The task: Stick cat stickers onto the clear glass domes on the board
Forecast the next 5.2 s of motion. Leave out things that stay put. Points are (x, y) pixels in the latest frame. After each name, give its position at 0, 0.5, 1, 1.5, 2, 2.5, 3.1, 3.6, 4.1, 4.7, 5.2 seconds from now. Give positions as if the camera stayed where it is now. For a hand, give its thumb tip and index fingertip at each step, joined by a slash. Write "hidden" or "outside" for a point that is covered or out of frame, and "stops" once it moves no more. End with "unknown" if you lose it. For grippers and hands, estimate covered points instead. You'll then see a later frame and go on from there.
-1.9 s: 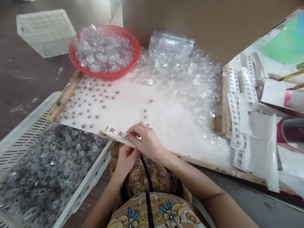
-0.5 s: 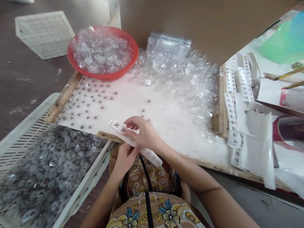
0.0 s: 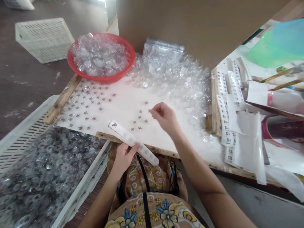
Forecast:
white sticker backing strip: (133, 143) (132, 142) (132, 143) (134, 145) (133, 142) (134, 142) (133, 142) (131, 142) (136, 146) (116, 160) (256, 117)
left hand: (139, 145)/(138, 148) (138, 145)/(138, 148) (138, 145)/(138, 147) (139, 144)/(137, 149) (139, 145)/(138, 150) (138, 145)/(138, 149) (138, 145)/(138, 149) (138, 145)/(137, 149) (141, 148)/(140, 150) (140, 156)/(145, 153) (133, 143)/(131, 139)
right hand: (149, 113)/(151, 115) (156, 117)/(156, 118) (155, 116)/(151, 111) (117, 125)/(117, 124) (137, 112)/(137, 114) (155, 110)/(156, 110) (146, 125)/(148, 106) (127, 118)/(121, 106) (169, 132)/(167, 123) (149, 156)/(146, 154) (264, 125)/(262, 126)

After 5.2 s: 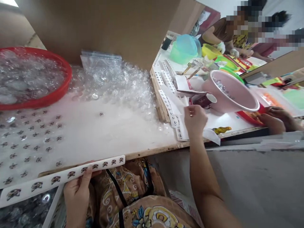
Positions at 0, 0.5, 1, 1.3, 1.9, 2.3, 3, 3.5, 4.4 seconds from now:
white sticker backing strip: (180, 104) (185, 113) (189, 122) stops
cat sticker strip: (67, 177) (76, 173) (74, 169) (72, 166) (76, 168) (78, 167) (73, 169) stops
left hand: (91, 168)/(92, 162) (98, 166)/(98, 161) (88, 161)/(91, 156) (86, 158)/(88, 155) (89, 162)/(93, 158) (89, 163)/(94, 158) (86, 162)/(89, 157) (89, 161)/(93, 159) (87, 162)/(92, 156)
right hand: (186, 108)/(186, 109) (187, 118)/(190, 115) (119, 150)/(117, 149) (117, 145)/(117, 148) (110, 137)/(109, 137) (105, 138)/(102, 139) (108, 150)/(108, 152) (109, 150)/(107, 149) (117, 129)/(117, 130)

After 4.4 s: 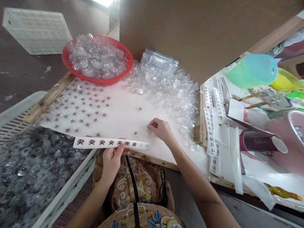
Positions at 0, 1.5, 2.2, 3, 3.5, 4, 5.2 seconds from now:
clear glass dome with cat sticker: hidden hidden (144, 132) (131, 126) stops
right hand: (151, 126)/(151, 127) (152, 134)/(152, 135) (142, 139)/(142, 125) (157, 132)/(154, 126) (158, 130)/(155, 123) (154, 119)/(148, 113) (171, 121)/(170, 118)

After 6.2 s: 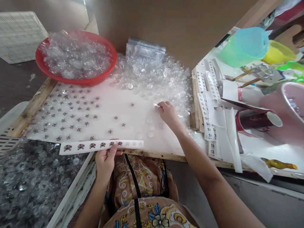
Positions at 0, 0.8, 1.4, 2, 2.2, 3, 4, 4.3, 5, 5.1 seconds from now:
right hand: (160, 107)/(156, 107) (159, 112)/(155, 110) (160, 112)/(155, 111) (155, 115)/(152, 114) (141, 110)/(138, 105) (153, 105)/(150, 102) (155, 104)/(151, 104) (161, 111)/(154, 106) (153, 107)/(149, 104) (154, 106)/(151, 104)

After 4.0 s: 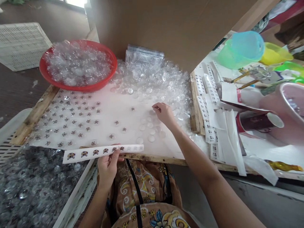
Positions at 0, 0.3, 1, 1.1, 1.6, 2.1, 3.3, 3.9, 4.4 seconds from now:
clear glass dome with cat sticker: (133, 109) (133, 109) (133, 109) (133, 109) (133, 109) (121, 112) hidden hidden hidden
right hand: (156, 108)/(152, 108) (162, 115)/(155, 110) (154, 111)/(150, 108) (155, 110)/(152, 108) (145, 110)/(138, 110) (125, 116)/(119, 113) (163, 130)/(161, 128) (152, 131)/(149, 130) (121, 148)/(119, 148)

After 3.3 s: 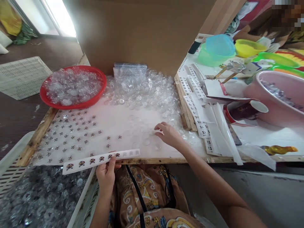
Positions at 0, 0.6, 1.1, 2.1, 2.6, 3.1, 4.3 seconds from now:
left hand: (114, 156)/(115, 153) (114, 155)/(116, 153) (110, 158)/(116, 158) (110, 160)/(116, 156) (110, 160)/(116, 156) (110, 159)/(117, 160) (118, 158)/(120, 163)
right hand: (156, 133)/(155, 131) (145, 136)/(142, 134) (117, 155)/(116, 155) (129, 133)/(129, 134) (123, 134)/(118, 129) (114, 149)/(110, 145) (111, 155)/(109, 157)

